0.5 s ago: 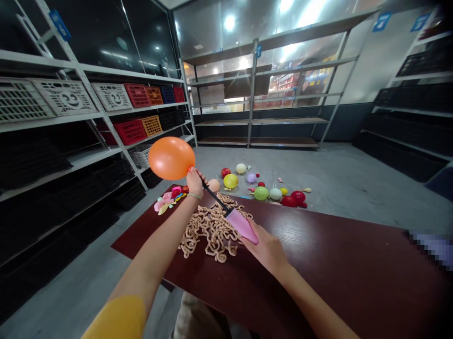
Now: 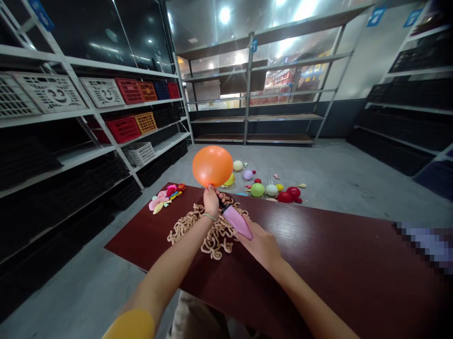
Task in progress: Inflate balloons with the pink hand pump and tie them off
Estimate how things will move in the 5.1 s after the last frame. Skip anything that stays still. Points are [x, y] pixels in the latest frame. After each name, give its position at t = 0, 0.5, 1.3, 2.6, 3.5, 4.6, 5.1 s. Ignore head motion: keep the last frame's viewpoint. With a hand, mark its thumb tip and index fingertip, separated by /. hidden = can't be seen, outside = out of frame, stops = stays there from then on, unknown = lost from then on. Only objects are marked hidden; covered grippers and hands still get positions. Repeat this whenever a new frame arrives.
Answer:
orange balloon: [212, 166] [170, 175] [178, 181] [175, 179] [168, 171] [206, 164] [227, 171]
pink hand pump: [236, 220] [242, 221] [228, 227] [242, 236] [250, 208] [241, 214] [230, 215]
left hand: [211, 182]/[215, 189] [195, 185]/[200, 190] [204, 195]/[209, 201] [200, 195]/[205, 200] [194, 189]/[198, 195] [212, 193]/[214, 202] [221, 198]/[222, 208]
right hand: [241, 233]/[242, 215] [256, 231]/[252, 215] [247, 236]/[246, 219] [260, 244]/[258, 227] [265, 223]/[261, 206] [257, 229]/[253, 213] [257, 222]/[250, 206]

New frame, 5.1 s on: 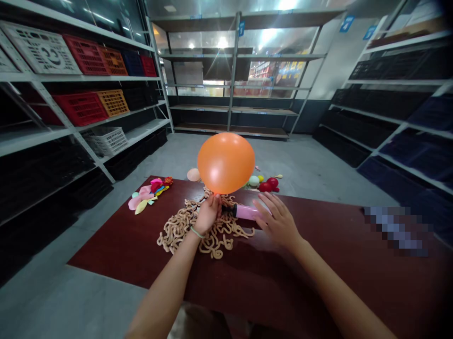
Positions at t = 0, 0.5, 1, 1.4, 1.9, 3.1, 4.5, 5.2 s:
orange balloon: [226, 163] [251, 167] [254, 162] [262, 158] [242, 157] [243, 177] [241, 183] [236, 173]
piece of beige cord: hidden hidden hidden hidden hidden [257, 199] [218, 172] [224, 190]
left hand: [221, 193]/[220, 203] [235, 203]/[231, 213] [233, 201]/[232, 211] [231, 198]/[230, 206] [222, 194]/[222, 197] [225, 199]/[227, 202] [224, 199]/[227, 199] [219, 193]/[220, 195]
right hand: [258, 215]/[254, 200] [233, 199]/[216, 190] [238, 192]/[227, 192] [245, 188]/[229, 190] [233, 191]/[214, 186] [277, 191]/[270, 192] [229, 153]/[228, 155] [235, 193]/[233, 194]

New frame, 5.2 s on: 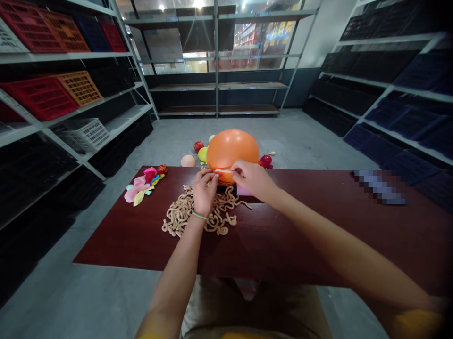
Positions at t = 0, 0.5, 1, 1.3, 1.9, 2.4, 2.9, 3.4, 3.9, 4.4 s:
orange balloon: [233, 152] [219, 144] [215, 147] [228, 154] [235, 147] [234, 148] [262, 153] [268, 162] [269, 159] [222, 151]
left hand: [218, 175]/[219, 176] [216, 173]/[218, 178] [209, 171]/[211, 176] [212, 172]/[212, 174] [227, 180]/[230, 177] [227, 176]/[229, 183] [232, 184]/[236, 190] [230, 178]/[234, 189] [230, 179]/[232, 190] [223, 175]/[222, 179]

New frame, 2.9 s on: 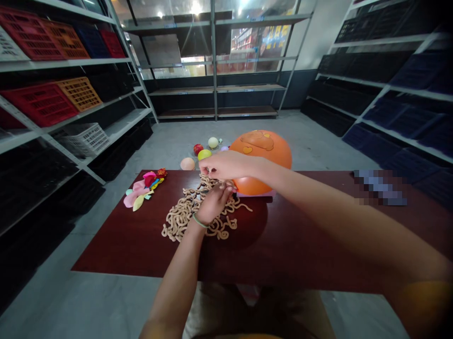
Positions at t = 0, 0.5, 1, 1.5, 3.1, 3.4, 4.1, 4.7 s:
orange balloon: [260, 155] [267, 164] [268, 162] [220, 155] [225, 156] [222, 154] [228, 156] [229, 156]
left hand: [232, 187]/[236, 194] [229, 181]/[233, 192] [229, 182]/[232, 193] [222, 179]/[221, 182] [228, 185]/[225, 185] stops
right hand: [212, 173]/[210, 177] [216, 166]/[214, 167] [220, 176]/[232, 176] [232, 176]/[234, 179] [235, 180]/[233, 182] [234, 184]/[230, 186] [238, 181]/[235, 181] [238, 180]/[238, 184]

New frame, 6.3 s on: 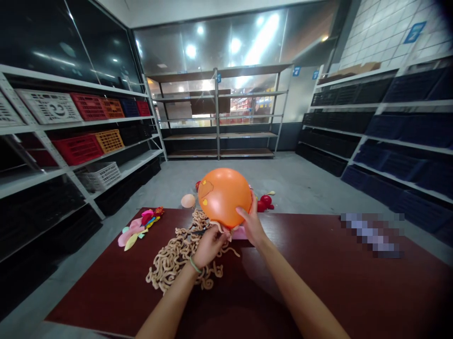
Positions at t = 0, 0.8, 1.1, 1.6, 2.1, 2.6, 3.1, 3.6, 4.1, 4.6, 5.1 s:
orange balloon: [225, 197] [234, 208] stops
pink balloon: [125, 238] [125, 238] [125, 238] [132, 232] [136, 236] [173, 229] [225, 223] [229, 229] [237, 232] [213, 222] [190, 217]
left hand: [229, 232]/[228, 237] [217, 194]/[220, 191] [197, 205]/[201, 202] [130, 233]/[131, 229] [134, 238]/[136, 236] [164, 228]/[167, 227] [220, 224]/[221, 226] [223, 232]/[223, 231] [230, 234]/[236, 246] [220, 225]/[223, 224] [196, 216]/[195, 215]
right hand: [238, 208]/[252, 190] [253, 195]/[253, 192] [227, 203]/[227, 202] [162, 229]/[159, 230] [152, 234]/[148, 235] [188, 226]/[187, 225] [229, 229]/[230, 224] [234, 228]/[234, 223] [235, 227]/[237, 226] [226, 235]/[228, 230] [236, 239]/[232, 223]

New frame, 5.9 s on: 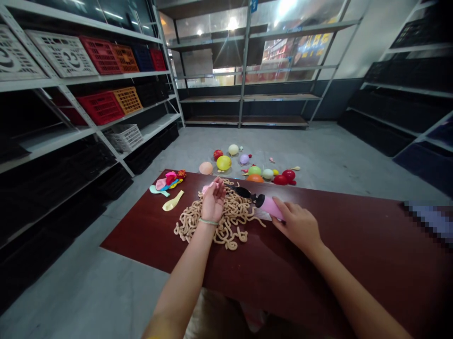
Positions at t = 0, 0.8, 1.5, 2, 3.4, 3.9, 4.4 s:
pink hand pump: [270, 205] [266, 208] [256, 208] [267, 207] [267, 209] [272, 205] [284, 205]
pink balloon: [208, 187] [214, 187] [207, 186] [231, 175] [218, 164] [203, 177] [189, 188]
left hand: [216, 183]/[218, 179] [220, 183]/[223, 181] [217, 176]/[222, 183] [242, 167]/[246, 177] [237, 168]/[243, 177] unknown
right hand: [275, 214]/[274, 198] [272, 216]/[271, 200] [265, 218]/[258, 199] [269, 218]/[272, 196] [270, 218]/[271, 199] [282, 211]/[281, 199] [297, 210]/[295, 198]

